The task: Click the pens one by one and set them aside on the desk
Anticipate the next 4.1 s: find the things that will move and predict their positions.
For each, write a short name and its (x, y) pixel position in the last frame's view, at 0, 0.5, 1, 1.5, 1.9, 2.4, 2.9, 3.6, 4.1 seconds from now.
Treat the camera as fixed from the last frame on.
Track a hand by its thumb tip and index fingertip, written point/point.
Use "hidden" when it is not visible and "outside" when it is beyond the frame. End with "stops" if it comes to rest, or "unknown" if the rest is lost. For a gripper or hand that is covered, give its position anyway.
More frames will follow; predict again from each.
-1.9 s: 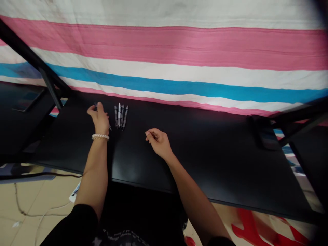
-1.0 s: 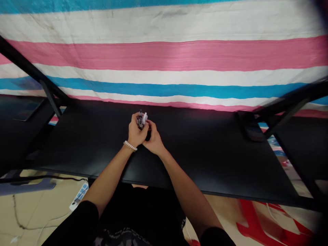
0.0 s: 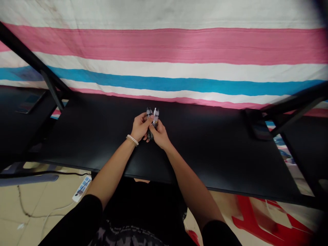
white click pen: (155, 119) (151, 127) (153, 122) (153, 124) hidden hidden hidden (148, 127) (148, 127)
gray and black click pen: hidden hidden hidden hidden hidden hidden hidden (158, 121) (148, 117)
left hand: (157, 115)/(154, 117) (151, 119)/(146, 114) (151, 122)/(149, 111) (154, 122)/(155, 114) (152, 119)/(156, 113) (152, 117)/(153, 114) (153, 114)/(153, 114) (146, 110)/(144, 108) (146, 110)/(144, 109)
right hand: (147, 122)/(150, 122) (154, 122)/(152, 123) (153, 125)/(154, 120) (156, 128)/(157, 122) (153, 128)/(152, 120) (152, 129)/(151, 119) (152, 129)/(152, 119) (156, 127)/(156, 126) (155, 122)/(152, 125)

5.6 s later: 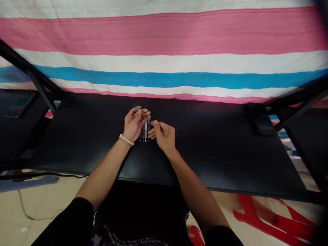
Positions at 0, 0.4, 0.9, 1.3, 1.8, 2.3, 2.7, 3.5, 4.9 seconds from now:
gray and black click pen: (146, 117) (143, 116) (143, 115) (143, 118) (111, 120) (106, 110) (111, 111) (107, 116) (107, 116)
gray and black click pen: (149, 130) (149, 130) (149, 130) (149, 130) (149, 130) (147, 126) (152, 123) (141, 116) (142, 118)
left hand: (142, 109)/(140, 108) (139, 108)/(137, 107) (139, 107)/(137, 107) (141, 108)/(139, 107) (97, 104)/(103, 105) (111, 110)/(103, 100) (115, 110)/(112, 104) (139, 107)/(138, 109) (141, 109)/(140, 111)
right hand: (152, 122)/(150, 123) (151, 123)/(152, 123) (152, 123)/(151, 122) (150, 124)/(150, 131) (152, 123)/(151, 125) (148, 134)/(147, 134) (152, 132)/(151, 132) (149, 124)/(146, 124) (150, 122)/(150, 126)

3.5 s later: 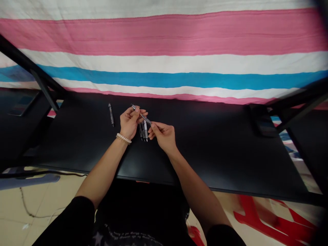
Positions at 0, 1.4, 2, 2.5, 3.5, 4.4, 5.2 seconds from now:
white click pen: (146, 128) (146, 128) (146, 128) (146, 128) (146, 128) (144, 124) (142, 118)
gray and black click pen: (142, 115) (144, 118) (145, 119) (145, 118) (141, 118) hidden (112, 115)
left hand: (140, 107)/(139, 109) (143, 108)/(141, 110) (142, 108)/(139, 103) (144, 109)/(137, 102) (138, 105)/(139, 106) unknown
right hand: (150, 123)/(148, 123) (152, 122)/(151, 125) (149, 125)/(153, 124) (151, 122)/(152, 124) (149, 123)/(149, 129) (145, 137)/(144, 134) (147, 127)/(148, 125)

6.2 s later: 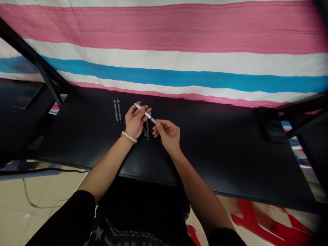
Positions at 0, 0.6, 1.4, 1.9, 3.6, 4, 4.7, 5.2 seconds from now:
white click pen: (147, 114) (141, 112) (147, 114) (146, 115) (113, 106) (114, 113) stops
gray and black click pen: (148, 128) (148, 128) (148, 128) (148, 128) (153, 122) (153, 116) (148, 117) (145, 115)
left hand: (144, 105)/(140, 103) (139, 104)/(135, 103) (144, 106)/(140, 104) (144, 105)/(140, 104) (120, 98)/(116, 97) (153, 110)/(151, 107) (144, 104)/(144, 106) (143, 103)/(143, 105)
right hand: (154, 123)/(154, 120) (157, 124)/(157, 124) (156, 124)/(155, 124) (155, 123)/(154, 126) (153, 131)/(151, 128) (152, 127)/(154, 127) (150, 126)/(152, 122) (149, 127)/(153, 122)

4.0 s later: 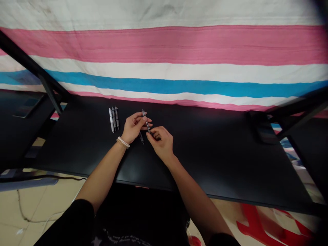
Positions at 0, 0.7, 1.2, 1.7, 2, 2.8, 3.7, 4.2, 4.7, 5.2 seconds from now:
gray and black click pen: (147, 122) (143, 123) (141, 121) (141, 122) (139, 121) (142, 121) (116, 122) (97, 112) (103, 117) (107, 122)
gray and black click pen: (141, 135) (141, 135) (141, 135) (141, 135) (141, 135) (141, 135) (141, 135) (140, 128) (141, 122) (141, 122)
left hand: (148, 116)/(147, 113) (139, 111)/(139, 113) (138, 110)/(139, 111) (137, 109)/(138, 111) (135, 109)/(136, 111) (137, 110)/(137, 113) (101, 104)/(109, 110) (99, 103)/(92, 105) (124, 106)/(121, 105) (139, 111)/(141, 110)
right hand: (148, 132)/(150, 132) (146, 132)/(148, 127) (145, 132)/(148, 127) (146, 130)/(148, 129) (146, 131)/(150, 130) (150, 128)/(149, 130) (145, 131)/(144, 135) (140, 140)/(139, 141) (146, 132)/(147, 128) (145, 130)/(143, 130)

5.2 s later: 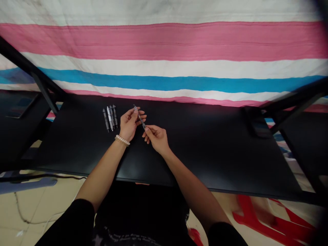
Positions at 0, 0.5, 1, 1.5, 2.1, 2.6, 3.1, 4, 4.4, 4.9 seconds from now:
gray and black click pen: (140, 119) (143, 120) (142, 119) (141, 120) (142, 119) (141, 119) (131, 120) (110, 123) (104, 124) hidden
left hand: (138, 109)/(139, 108) (138, 109)/(138, 109) (138, 109)/(138, 109) (135, 108)/(135, 109) (137, 108)/(137, 109) (137, 108)/(137, 108) (124, 104)/(132, 107) unknown
right hand: (145, 127)/(142, 128) (144, 129)/(147, 122) (145, 128)/(147, 122) (146, 128)/(148, 127) (145, 127)/(147, 127) (149, 124)/(145, 133) stops

